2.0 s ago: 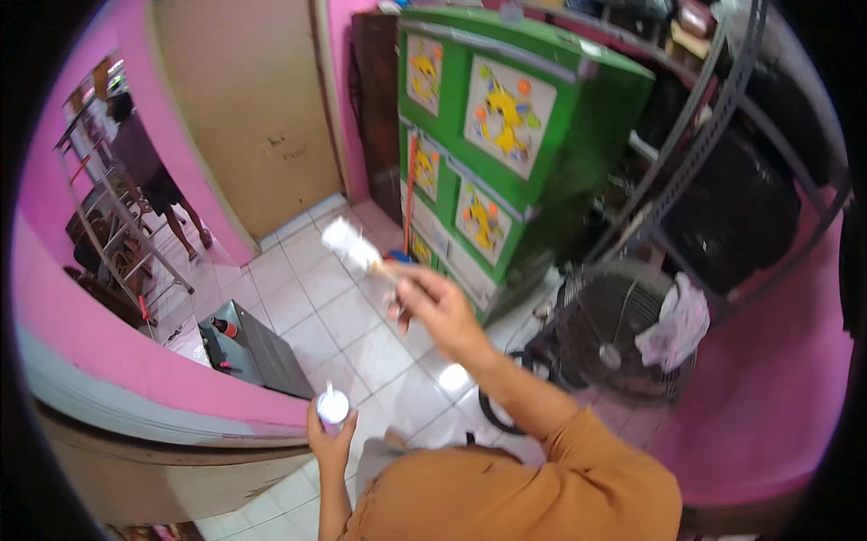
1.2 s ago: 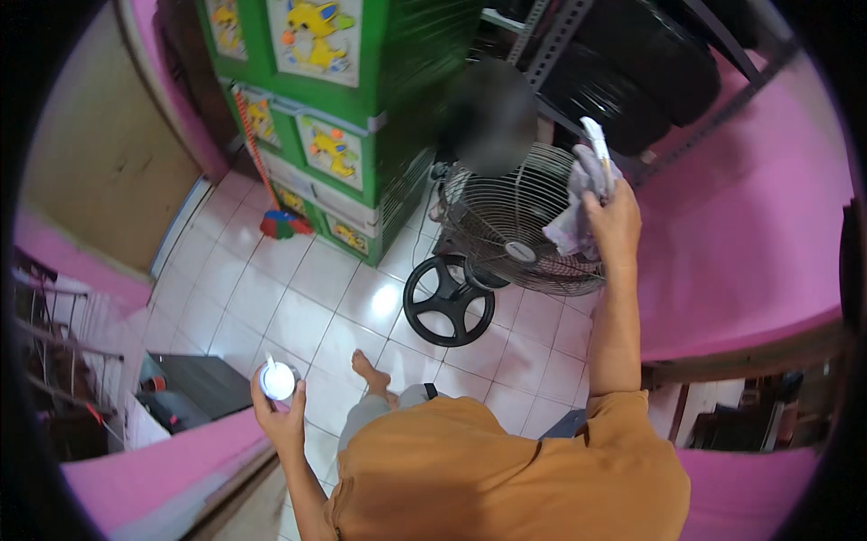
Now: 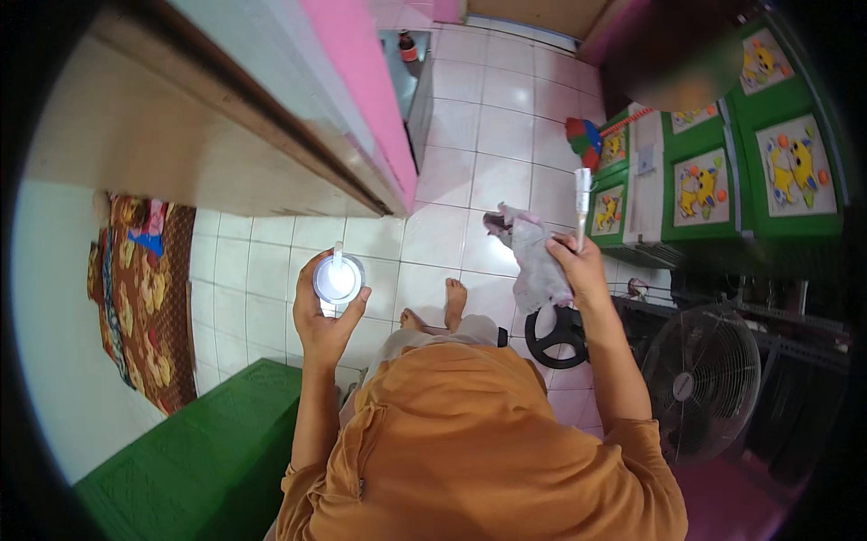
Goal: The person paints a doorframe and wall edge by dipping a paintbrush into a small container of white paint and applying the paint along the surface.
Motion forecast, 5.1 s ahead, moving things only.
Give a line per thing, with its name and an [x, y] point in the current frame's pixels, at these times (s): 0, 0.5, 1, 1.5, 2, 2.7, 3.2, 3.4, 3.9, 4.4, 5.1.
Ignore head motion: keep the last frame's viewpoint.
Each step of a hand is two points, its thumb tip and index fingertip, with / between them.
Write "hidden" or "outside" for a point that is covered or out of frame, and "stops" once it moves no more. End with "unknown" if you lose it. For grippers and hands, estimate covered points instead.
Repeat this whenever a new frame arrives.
paintbrush with wooden handle: [583, 211] [405, 226] [457, 266] [417, 302] [364, 261] [384, 277] [353, 291] [362, 296] [380, 275] [457, 212] [514, 127]
small container of white paint: [337, 280] [258, 343] [246, 363] [217, 372] [202, 353] [200, 369] [199, 380] [202, 385] [219, 385] [309, 346] [426, 210]
grey cloth rag: [534, 260] [346, 270] [393, 232] stops
left hand: [366, 291]/[329, 254] [278, 350]/[249, 327] [264, 369]/[237, 348] [231, 377]/[209, 359] [214, 357]/[196, 342] unknown
right hand: [550, 241]/[563, 249] [388, 249]/[394, 250] [436, 282]/[442, 285] [400, 314]/[407, 319] [349, 280]/[359, 280] [368, 293]/[378, 295] [341, 307]/[351, 308] [349, 313]/[358, 313] [363, 294]/[374, 292] [452, 234]/[476, 244] [536, 134]/[526, 141]

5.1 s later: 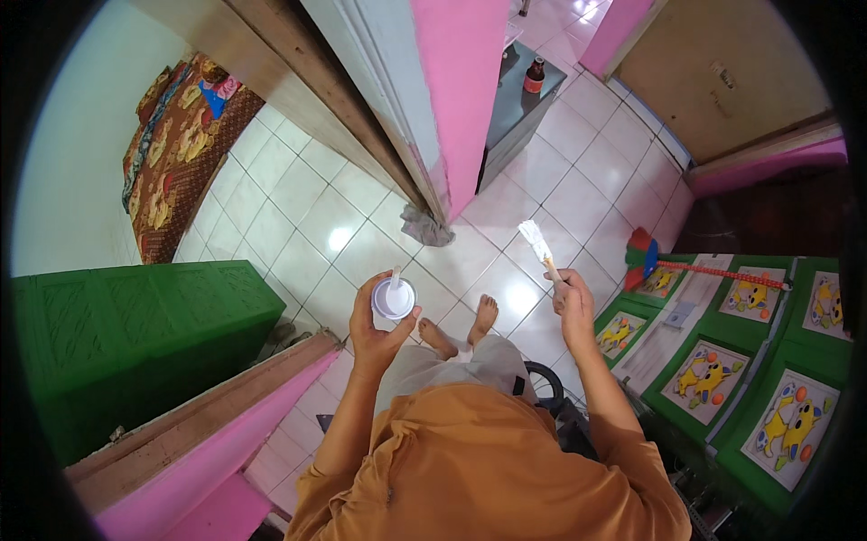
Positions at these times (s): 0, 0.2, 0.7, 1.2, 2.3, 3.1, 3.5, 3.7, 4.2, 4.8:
paintbrush with wooden handle: [546, 257] [506, 247] [334, 288] [271, 348] [145, 271] [158, 246] [160, 255] [155, 254] [149, 227] [157, 172]
small container of white paint: [393, 299] [369, 278] [277, 297] [268, 321] [193, 257] [164, 236] [161, 241] [154, 238] [155, 212] [156, 212]
left hand: [415, 309]/[385, 274] [389, 288]/[363, 257] [288, 308]/[271, 278] [282, 334]/[261, 303] [200, 277]/[191, 238] [168, 255]/[162, 219] [165, 257]/[159, 223] [158, 256]/[153, 222] [158, 227]/[154, 197] [159, 225]/[156, 200]
right hand: [562, 280]/[547, 279] [522, 271]/[510, 263] [343, 313]/[344, 293] [281, 368]/[285, 349] [143, 270]/[148, 269] [154, 253]/[159, 250] [157, 272]/[164, 261] [152, 276]/[159, 264] [139, 250]/[156, 233] [154, 190]/[159, 178]

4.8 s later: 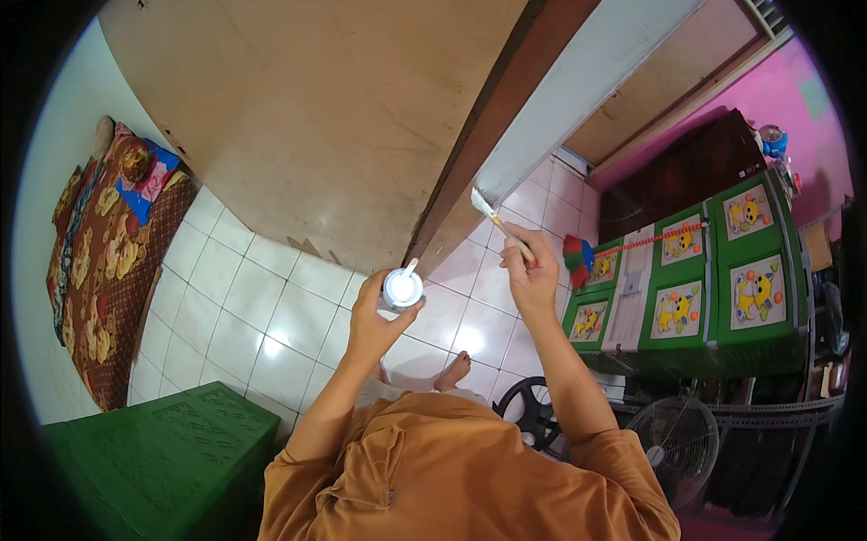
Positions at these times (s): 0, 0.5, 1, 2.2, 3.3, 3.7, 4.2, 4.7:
paintbrush with wooden handle: [497, 220] [474, 217] [470, 220] [480, 240] [501, 223] [509, 232] [511, 239] [476, 235]
small container of white paint: [401, 289] [361, 315] [357, 328] [363, 347] [353, 341] [361, 345] [357, 354] [333, 354]
left hand: [419, 305]/[398, 272] [379, 330]/[355, 299] [373, 342]/[350, 310] [379, 364]/[357, 329] [371, 358]/[349, 324] [380, 362]/[358, 327] [374, 372]/[352, 337] [350, 372]/[328, 336]
right hand: [509, 240]/[508, 227] [483, 244]/[484, 222] [473, 253]/[477, 226] [478, 263]/[481, 241] [497, 256]/[503, 233] [507, 258]/[510, 237] [507, 266]/[510, 244] [474, 260]/[476, 237]

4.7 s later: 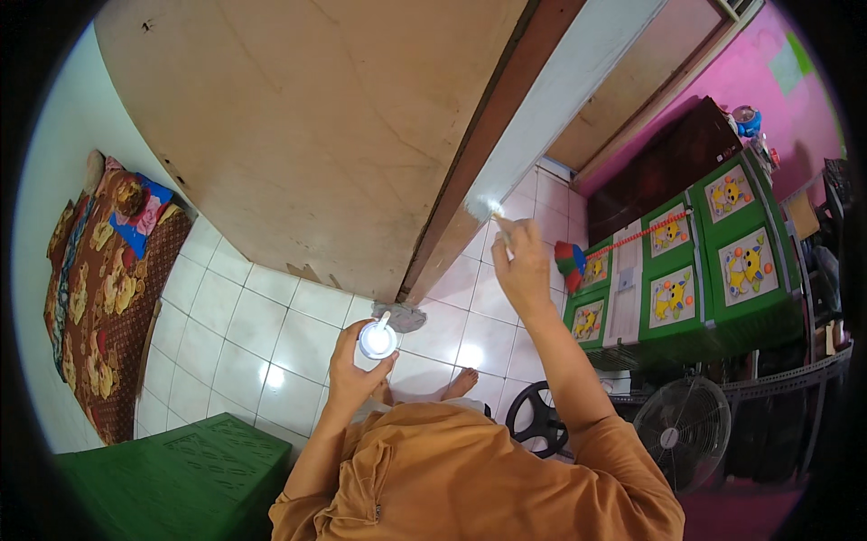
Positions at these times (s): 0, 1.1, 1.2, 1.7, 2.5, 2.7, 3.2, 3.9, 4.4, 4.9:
paintbrush with wooden handle: [499, 220] [594, 211] [587, 241] [477, 240] [473, 231] [482, 240] [506, 221] [495, 187] [489, 183] [489, 183]
small container of white paint: [378, 339] [463, 302] [476, 290] [433, 249] [431, 219] [440, 218] [441, 218] [374, 224] [366, 229] [359, 239]
left hand: [394, 355]/[372, 323] [478, 318]/[459, 283] [488, 307]/[471, 272] [442, 270]/[439, 228] [442, 239]/[437, 203] [451, 237]/[445, 202] [452, 237]/[443, 204] [387, 242]/[376, 209] [379, 248]/[367, 216] [372, 258]/[360, 223]
right hand: [498, 241]/[499, 222] [602, 232]/[603, 217] [603, 252]/[602, 241] [483, 243]/[486, 238] [505, 239]/[494, 237] [508, 247]/[495, 247] [524, 238]/[510, 232] [497, 204]/[494, 201] [486, 204]/[492, 189] [485, 209]/[490, 191]

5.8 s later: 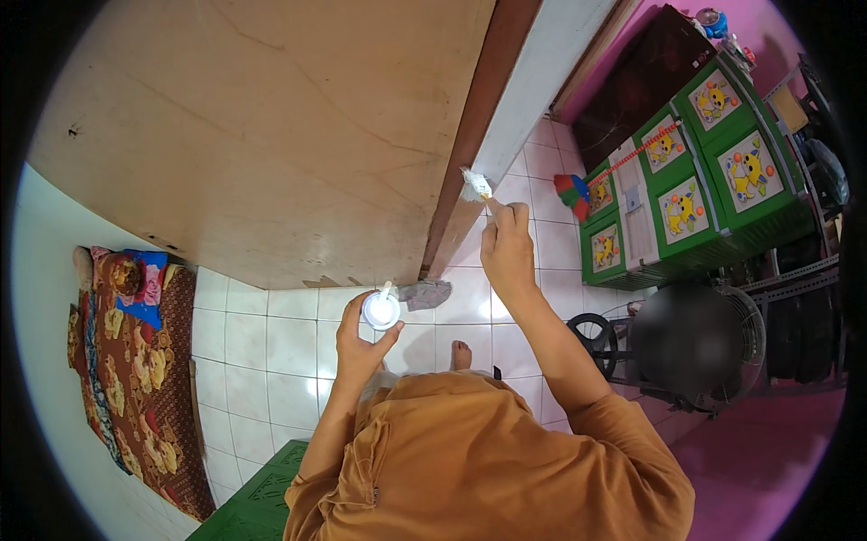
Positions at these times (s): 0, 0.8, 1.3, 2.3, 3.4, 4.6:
paintbrush with wooden handle: [485, 196] [489, 191] [500, 189] [531, 212] [537, 302] [520, 287]
small container of white paint: [381, 311] [392, 306] [397, 307] [435, 309] [473, 299] [475, 287]
left hand: [401, 325]/[377, 294] [411, 319]/[387, 287] [414, 322]/[392, 290] [453, 323]/[432, 290] [486, 314]/[471, 280] [489, 302]/[473, 269]
right hand: [491, 228]/[491, 208] [497, 218]/[494, 198] [507, 217]/[507, 197] [539, 236]/[537, 220] [544, 306]/[543, 295] [546, 282]/[537, 286]

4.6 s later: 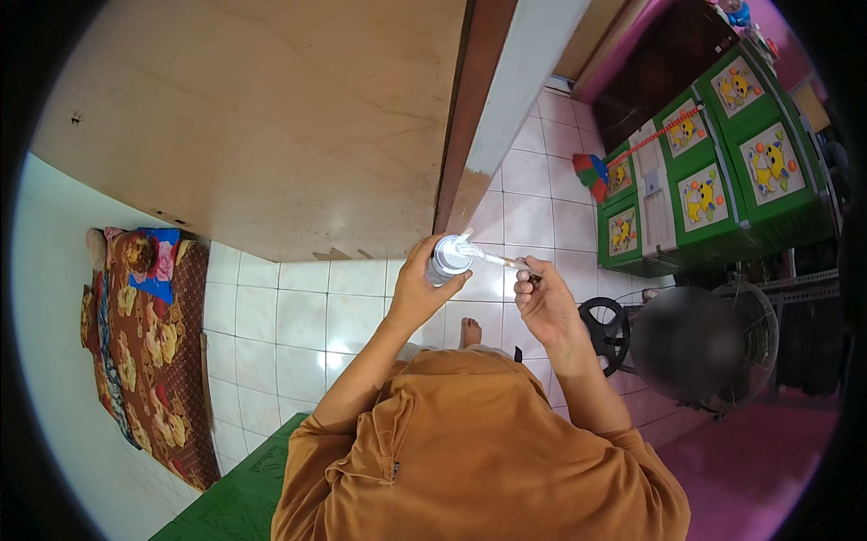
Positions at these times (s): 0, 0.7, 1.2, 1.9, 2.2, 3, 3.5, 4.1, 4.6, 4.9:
paintbrush with wooden handle: [501, 261] [534, 207] [488, 178] [479, 187] [481, 164] [514, 170] [524, 163] [501, 143] [492, 137] [484, 160]
small container of white paint: [450, 258] [437, 254] [405, 260] [395, 261] [393, 263] [417, 265] [422, 268] [406, 276] [399, 275] [394, 274]
left hand: [465, 276]/[448, 238] [456, 272]/[435, 237] [424, 276]/[403, 245] [414, 277]/[393, 246] [413, 279]/[392, 248] [436, 281]/[416, 249] [442, 283]/[420, 251] [426, 292]/[403, 258] unknown
right hand: [531, 256]/[521, 260] [558, 216]/[546, 212] [491, 192]/[491, 179] [481, 204]/[481, 187] [482, 189]/[484, 171] [515, 189]/[516, 174] [522, 187]/[524, 171] [501, 167]/[504, 151] [493, 157]/[495, 144] [490, 168]/[491, 154]

